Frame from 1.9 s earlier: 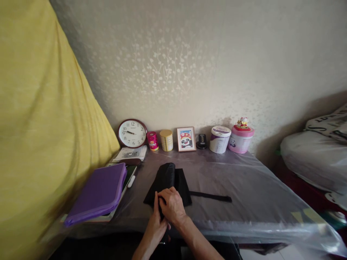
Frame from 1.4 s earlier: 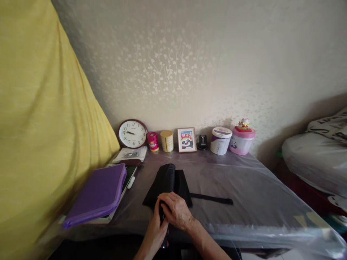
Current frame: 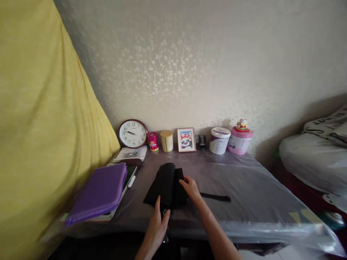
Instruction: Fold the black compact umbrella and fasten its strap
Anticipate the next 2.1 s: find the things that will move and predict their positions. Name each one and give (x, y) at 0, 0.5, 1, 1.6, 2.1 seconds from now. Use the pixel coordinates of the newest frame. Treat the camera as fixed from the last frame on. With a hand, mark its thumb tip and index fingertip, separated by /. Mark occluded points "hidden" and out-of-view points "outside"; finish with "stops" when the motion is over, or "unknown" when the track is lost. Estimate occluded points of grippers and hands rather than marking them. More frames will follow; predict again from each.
right hand: (181, 180)/(181, 178) (170, 187)/(169, 180) (170, 185)/(164, 188) (172, 184)/(170, 183) (167, 180)/(174, 173)

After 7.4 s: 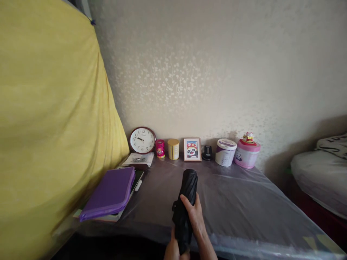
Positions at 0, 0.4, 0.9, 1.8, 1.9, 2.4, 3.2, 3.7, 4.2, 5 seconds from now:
black compact umbrella: (185, 207) (190, 209) (190, 214) (188, 209) (188, 209) (183, 208) (177, 202) (178, 202) (179, 201) (175, 200)
left hand: (189, 248)/(181, 225) (195, 247)/(191, 227) (192, 251)/(183, 222) unknown
right hand: (183, 194)/(187, 191) (192, 194)/(189, 194) (191, 197)/(192, 196) (186, 197)/(191, 194) (186, 197)/(190, 194) (183, 197)/(193, 186) (183, 198)/(182, 197) (184, 200)/(181, 201) (180, 197)/(178, 196) (191, 196)/(190, 198)

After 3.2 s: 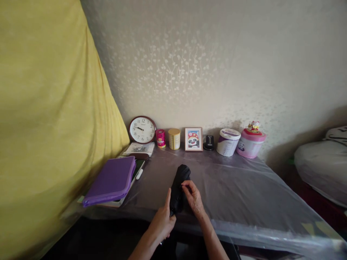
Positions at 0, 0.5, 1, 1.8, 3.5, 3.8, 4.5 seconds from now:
black compact umbrella: (178, 191) (179, 191) (180, 190) (176, 189) (173, 190) (171, 186) (170, 185)
left hand: (172, 215)/(167, 190) (170, 216)/(168, 190) (170, 216)/(168, 190) (167, 217)/(167, 193) (168, 210)/(161, 194) (161, 205)/(156, 190) (158, 206)/(152, 188)
right hand: (184, 187)/(183, 186) (185, 189)/(182, 190) (181, 186)/(179, 185) (192, 186)/(191, 187) (202, 189)/(200, 188) (201, 190)/(199, 189) (201, 191)/(198, 191)

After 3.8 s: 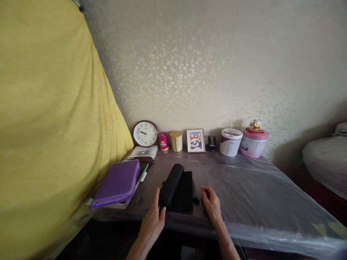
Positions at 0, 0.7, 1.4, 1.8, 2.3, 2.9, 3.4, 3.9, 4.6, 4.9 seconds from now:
black compact umbrella: (173, 188) (173, 186) (184, 187) (175, 183) (184, 186) (179, 185) (184, 188) (187, 189) stops
left hand: (164, 206)/(159, 192) (161, 208)/(156, 190) (165, 208)/(163, 188) (166, 207)/(164, 210) (168, 213)/(168, 227) (179, 208)/(178, 205) (180, 208)/(169, 198) (180, 211)/(172, 197) (179, 217)/(174, 196) (179, 220)/(174, 197)
right hand: (203, 191)/(202, 190) (204, 192)/(201, 192) (211, 193)/(206, 188) (211, 186)/(207, 186) unknown

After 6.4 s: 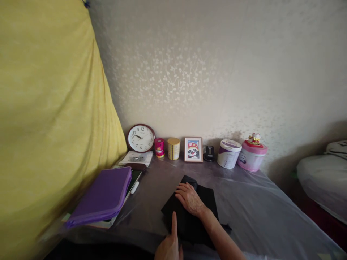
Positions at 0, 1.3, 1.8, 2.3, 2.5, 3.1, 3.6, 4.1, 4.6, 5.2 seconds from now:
left hand: (177, 249)/(173, 214) (179, 238)/(170, 213) (179, 239)/(170, 213) (179, 239)/(170, 213) (178, 240)/(170, 213) (180, 237)/(168, 214) (180, 237)/(169, 212) (177, 240)/(169, 215) (178, 241)/(168, 215) (179, 236)/(170, 214)
right hand: (177, 195)/(174, 193) (210, 202)/(211, 199) unknown

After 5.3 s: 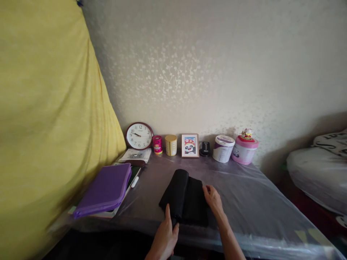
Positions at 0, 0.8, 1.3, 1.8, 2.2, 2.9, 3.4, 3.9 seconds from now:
right hand: (204, 188)/(204, 188) (201, 184)/(200, 186) (192, 175)/(190, 177) (177, 175)/(177, 173) (174, 180)/(174, 177) (175, 188)/(171, 187) (179, 174)/(178, 170) (192, 186)/(189, 182)

